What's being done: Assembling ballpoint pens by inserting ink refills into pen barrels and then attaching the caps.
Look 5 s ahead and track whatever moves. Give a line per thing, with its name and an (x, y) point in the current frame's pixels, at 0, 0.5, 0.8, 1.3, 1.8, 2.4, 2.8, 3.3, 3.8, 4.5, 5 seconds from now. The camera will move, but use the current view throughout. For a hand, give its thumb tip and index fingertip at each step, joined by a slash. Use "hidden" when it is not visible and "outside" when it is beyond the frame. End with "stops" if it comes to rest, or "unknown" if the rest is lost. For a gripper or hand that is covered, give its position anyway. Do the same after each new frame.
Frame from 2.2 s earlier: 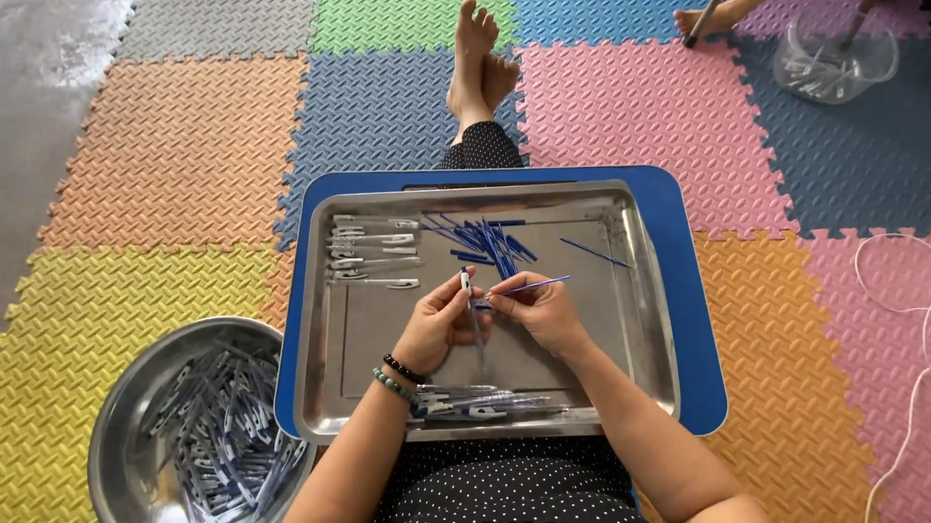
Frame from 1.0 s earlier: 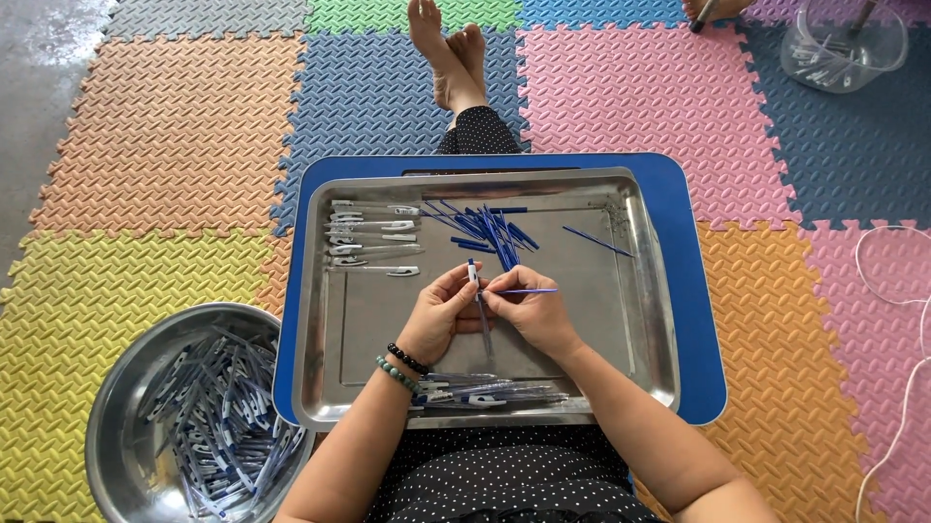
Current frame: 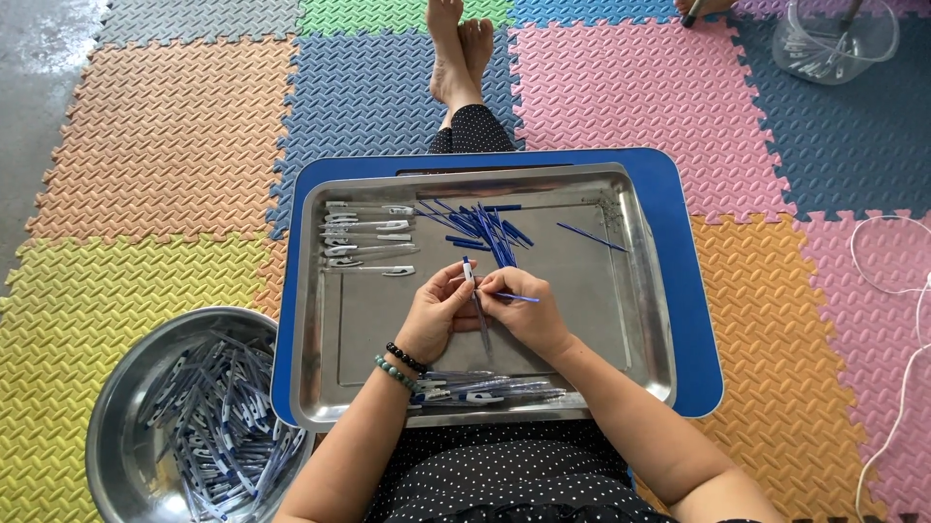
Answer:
clear pen barrel with white clip: (474, 298) (471, 295) (483, 317) (482, 330) (481, 334) (465, 328) (467, 337) (465, 333) (463, 341) (478, 314) (373, 262)
thin blue ink refill: (511, 296) (504, 252) hidden hidden hidden hidden hidden hidden hidden hidden hidden
thin blue ink refill: hidden hidden hidden hidden hidden hidden hidden (495, 293) (508, 274) (611, 218) (665, 212)
left hand: (468, 281)/(473, 262) (462, 279)/(470, 265) (478, 302)/(488, 288) (479, 308)/(491, 299) (477, 311)/(491, 288) (469, 295)/(474, 287) (473, 297)/(485, 292) (471, 301)/(480, 300) (468, 306)/(476, 302) (461, 284)/(467, 277) (360, 251)/(355, 249)
right hand: (474, 300)/(483, 297) (501, 273)/(517, 277) (492, 267)/(497, 283) (495, 273)/(492, 283) (515, 269)/(511, 269) (500, 279)/(481, 298) (493, 289)/(485, 302) (503, 281)/(495, 292) (514, 270)/(503, 271) (609, 217)/(608, 214) (652, 211)/(653, 210)

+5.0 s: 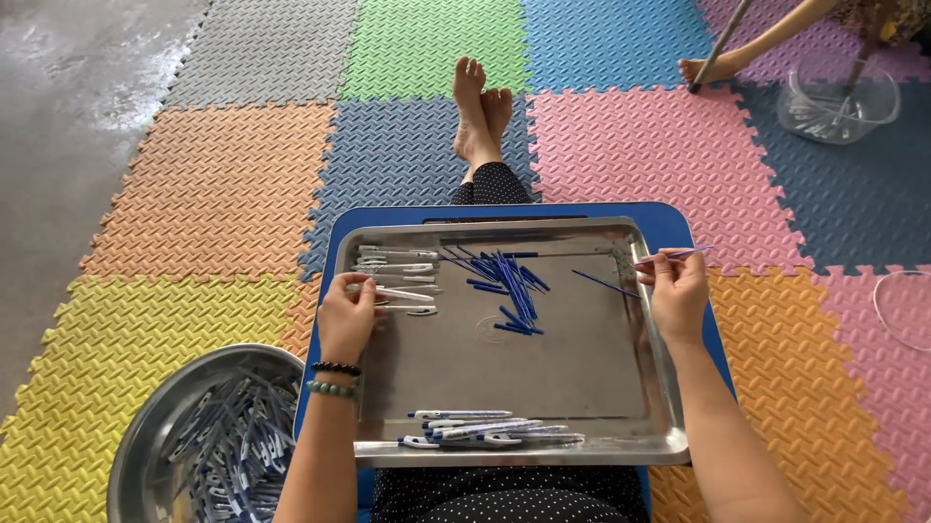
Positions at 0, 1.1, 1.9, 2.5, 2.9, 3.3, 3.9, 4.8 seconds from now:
clear pen barrel with white clip: (458, 414) (451, 415) (456, 309) (474, 339) (469, 327) (484, 325) (493, 333) (487, 338)
thin blue ink refill: (675, 254) (681, 257) (675, 258) (676, 260) (519, 310) (535, 286) (531, 312) (513, 337)
left hand: (381, 283)/(375, 281) (428, 418)/(433, 416) (453, 300)/(452, 288) (476, 330)/(476, 305) (466, 318)/(476, 301) (480, 325)/(482, 302) (489, 333)/(484, 301) (487, 339)/(478, 308)
right hand: (662, 252)/(663, 251) (665, 255)/(663, 256) (666, 254)/(657, 258) (669, 256)/(658, 263) (510, 326)/(511, 335) (523, 296)/(521, 296) (497, 324)/(503, 320) (492, 332)/(492, 326)

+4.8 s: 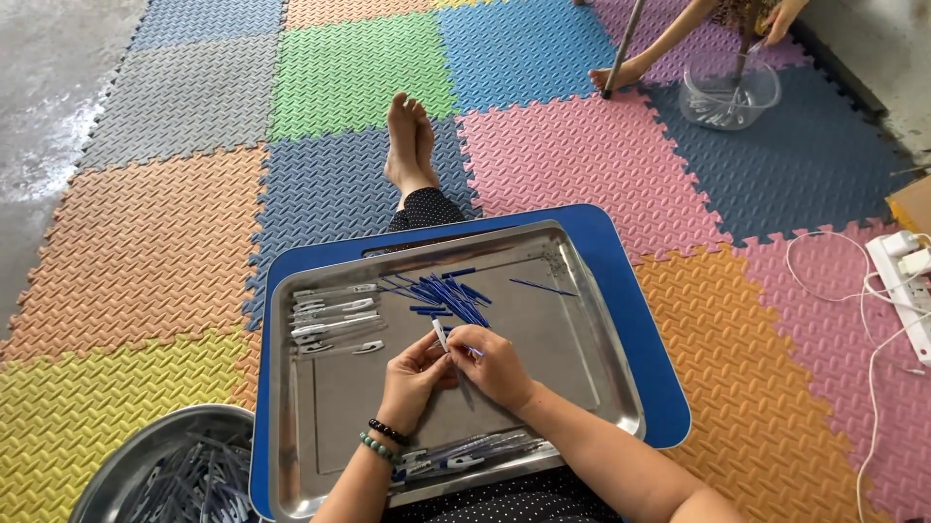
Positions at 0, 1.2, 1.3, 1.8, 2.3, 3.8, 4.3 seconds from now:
clear pen barrel with white clip: (449, 356) (457, 387) (458, 395) (450, 381) (457, 379) (432, 349) (440, 356)
thin blue ink refill: hidden (472, 339) (483, 334) (465, 315) (466, 316) (526, 267) (587, 231)
left hand: (448, 357)/(436, 328) (457, 395)/(468, 370) (463, 401)/(469, 373) (455, 383)/(456, 336) (456, 381)/(453, 328) (434, 343)/(448, 345) (438, 349)/(449, 349)
right hand: (449, 349)/(448, 343) (478, 320)/(470, 324) (503, 291)/(492, 297) (471, 323)/(473, 320) (463, 333)/(455, 340) (527, 263)/(526, 265) (582, 231)/(586, 234)

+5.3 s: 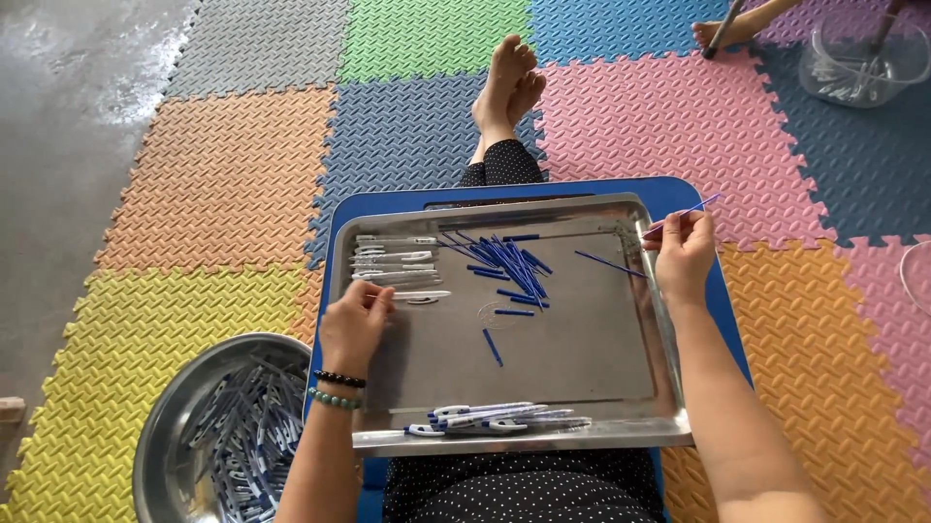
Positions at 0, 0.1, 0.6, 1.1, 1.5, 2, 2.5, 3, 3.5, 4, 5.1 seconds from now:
clear pen barrel with white clip: (407, 295) (396, 292) (389, 283) stops
clear pen barrel with white clip: hidden hidden (475, 402) (472, 404) (480, 361) (488, 315) (504, 339) (505, 339) (503, 335) stops
thin blue ink refill: (684, 215) (680, 214) (499, 313) (508, 314) (521, 293) (522, 281) (547, 283) (542, 293) (544, 306) (539, 311) (529, 324)
short blue pen plunger: (492, 347) (492, 347) (492, 347) (502, 325) (501, 328) hidden hidden hidden hidden hidden hidden
left hand: (391, 292)/(383, 299) (377, 290)/(368, 296) (468, 376)/(460, 370) (455, 414)/(451, 410) (469, 369)/(474, 366) (484, 303)/(489, 300) (497, 324)/(503, 303) (495, 322)/(502, 294) (500, 337)/(494, 291) stops
right hand: (677, 213)/(676, 216) (674, 213)/(674, 217) (496, 327)/(491, 321) (516, 333)/(518, 327) (520, 317)/(517, 293) (520, 304)/(519, 305) (529, 299)/(529, 301) (510, 311)/(514, 311) (507, 320)/(511, 317) (501, 327)/(507, 321) (499, 325)/(503, 322)

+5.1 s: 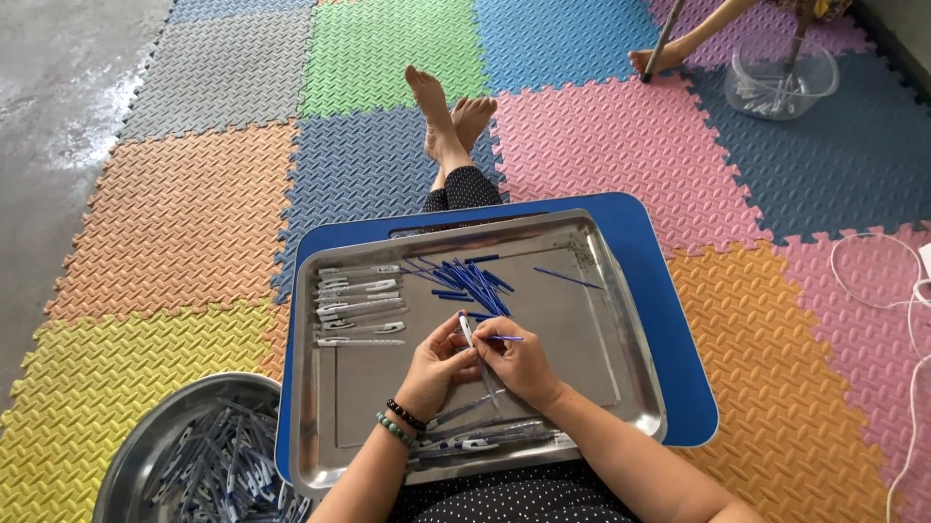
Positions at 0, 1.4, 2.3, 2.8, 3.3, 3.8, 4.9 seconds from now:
clear pen barrel with white clip: (474, 350) (484, 401) (475, 397) (456, 380) (444, 380) (448, 370) (459, 368)
thin blue ink refill: hidden (517, 328) (507, 315) (500, 365) (482, 338) (483, 339) (588, 243)
short blue pen plunger: hidden (539, 296) hidden hidden hidden (462, 329) (480, 355)
left hand: (476, 351)/(463, 311) (480, 402)/(497, 359) (472, 377)/(484, 340) (468, 358)/(477, 357) (462, 357)/(468, 360) (452, 341)/(462, 333) (452, 336)/(457, 314)
right hand: (470, 342)/(474, 338) (558, 275)/(544, 282) (505, 311)/(488, 336) (486, 341)/(471, 355) (482, 349)/(475, 358) (482, 354)/(466, 358) (585, 248)/(589, 252)

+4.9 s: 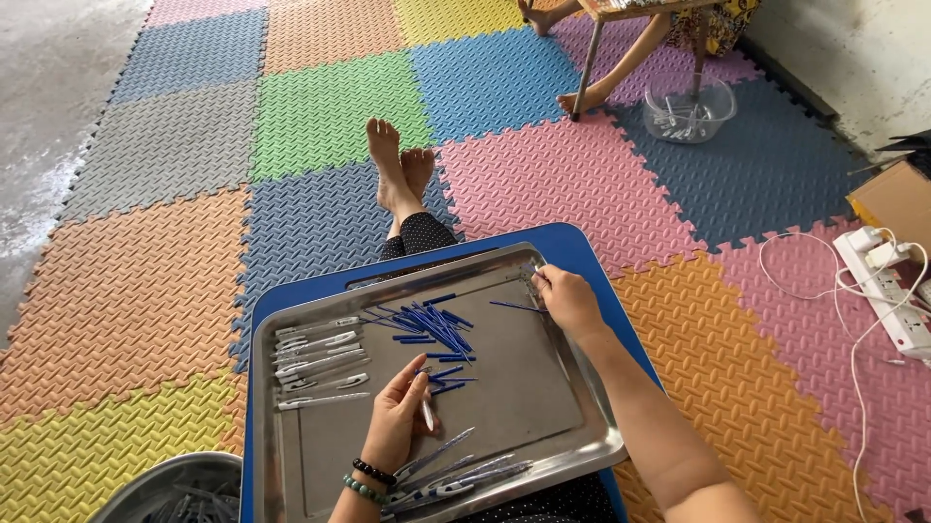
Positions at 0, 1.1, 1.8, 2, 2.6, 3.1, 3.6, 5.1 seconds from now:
clear pen barrel with white clip: (426, 408) (314, 347) stops
clear pen barrel with white clip: (435, 453) (435, 453) (443, 453) (442, 451) (434, 404) (448, 408) (448, 398) (443, 385)
thin blue ink refill: (538, 273) (526, 290) (445, 371) (455, 396) (479, 331) (488, 335) (485, 348) (483, 364)
left hand: (418, 378)/(423, 357) (360, 344)/(358, 338) (424, 469)/(422, 463) (425, 463)/(422, 458) (417, 400)/(406, 380) (432, 382)/(438, 362) (446, 397)/(447, 365) (453, 391)/(435, 356)
right hand: (535, 278)/(541, 282) (528, 299)/(519, 307) (459, 384)/(456, 382) (454, 407)/(454, 404) (478, 343)/(460, 344) (470, 361)/(468, 368) (461, 371)/(459, 368) (447, 372)/(445, 360)

